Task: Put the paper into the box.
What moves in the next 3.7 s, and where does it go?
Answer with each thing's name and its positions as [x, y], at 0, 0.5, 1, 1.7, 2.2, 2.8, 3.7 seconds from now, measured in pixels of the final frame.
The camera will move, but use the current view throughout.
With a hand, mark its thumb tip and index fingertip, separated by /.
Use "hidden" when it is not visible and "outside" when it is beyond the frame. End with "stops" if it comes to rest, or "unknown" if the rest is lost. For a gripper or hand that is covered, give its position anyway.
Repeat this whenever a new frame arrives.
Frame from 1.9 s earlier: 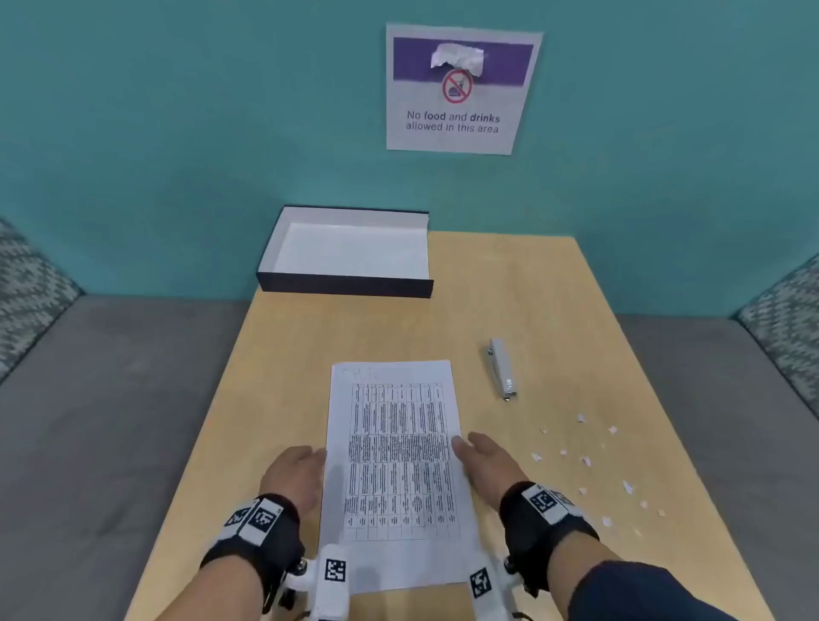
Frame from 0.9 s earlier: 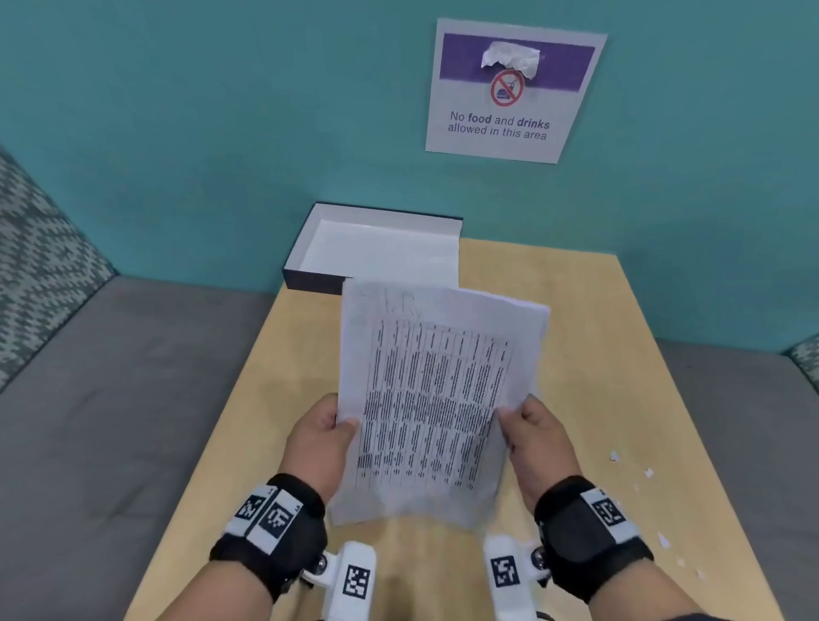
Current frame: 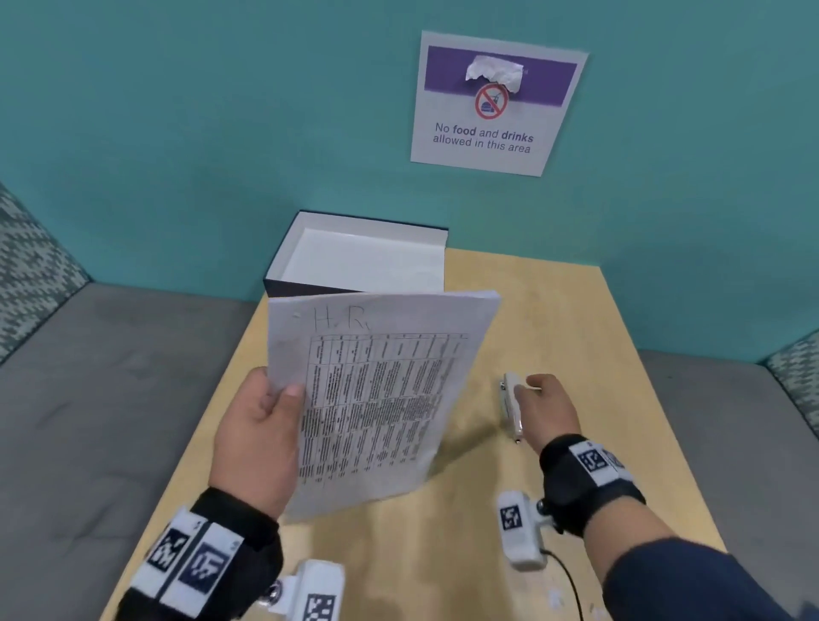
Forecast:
stack of printed white paper: [374, 403] [360, 431] [374, 462] [376, 517] [374, 543] [373, 542] [339, 532]
grey stapler: [512, 406] [519, 388] [525, 382] [469, 320] [444, 337] [447, 324] [510, 393]
left hand: [297, 382]/[310, 385] [280, 395]/[274, 415] [298, 418]/[279, 442] [320, 455]/[296, 488] [318, 465]/[301, 506] [335, 474]/[314, 519] [269, 465]/[244, 498]
right hand: [522, 387]/[525, 380] [507, 382]/[525, 400] [543, 393]/[521, 364] [448, 282]/[481, 275] [421, 302]/[441, 292] [433, 272]/[441, 292] [505, 370]/[532, 368]

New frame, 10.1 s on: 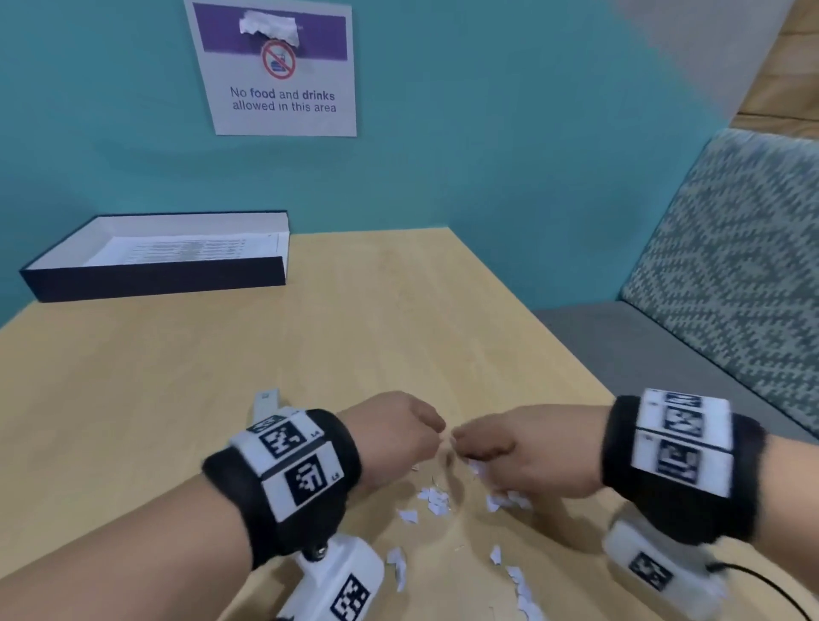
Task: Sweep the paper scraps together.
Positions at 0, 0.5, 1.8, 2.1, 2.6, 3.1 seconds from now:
small white paper scraps: [463, 508] [495, 532] [558, 602] [538, 612] [525, 601] [534, 601]
left hand: [427, 442]/[450, 433] [509, 455]/[501, 454] [577, 529]/[574, 527] [438, 494]/[420, 477] [478, 488]/[442, 475] [517, 534]/[484, 500]
right hand: [485, 465]/[471, 467] [526, 522]/[500, 497] outside/[552, 609] outside [532, 597]/[554, 565] outside/[568, 588]

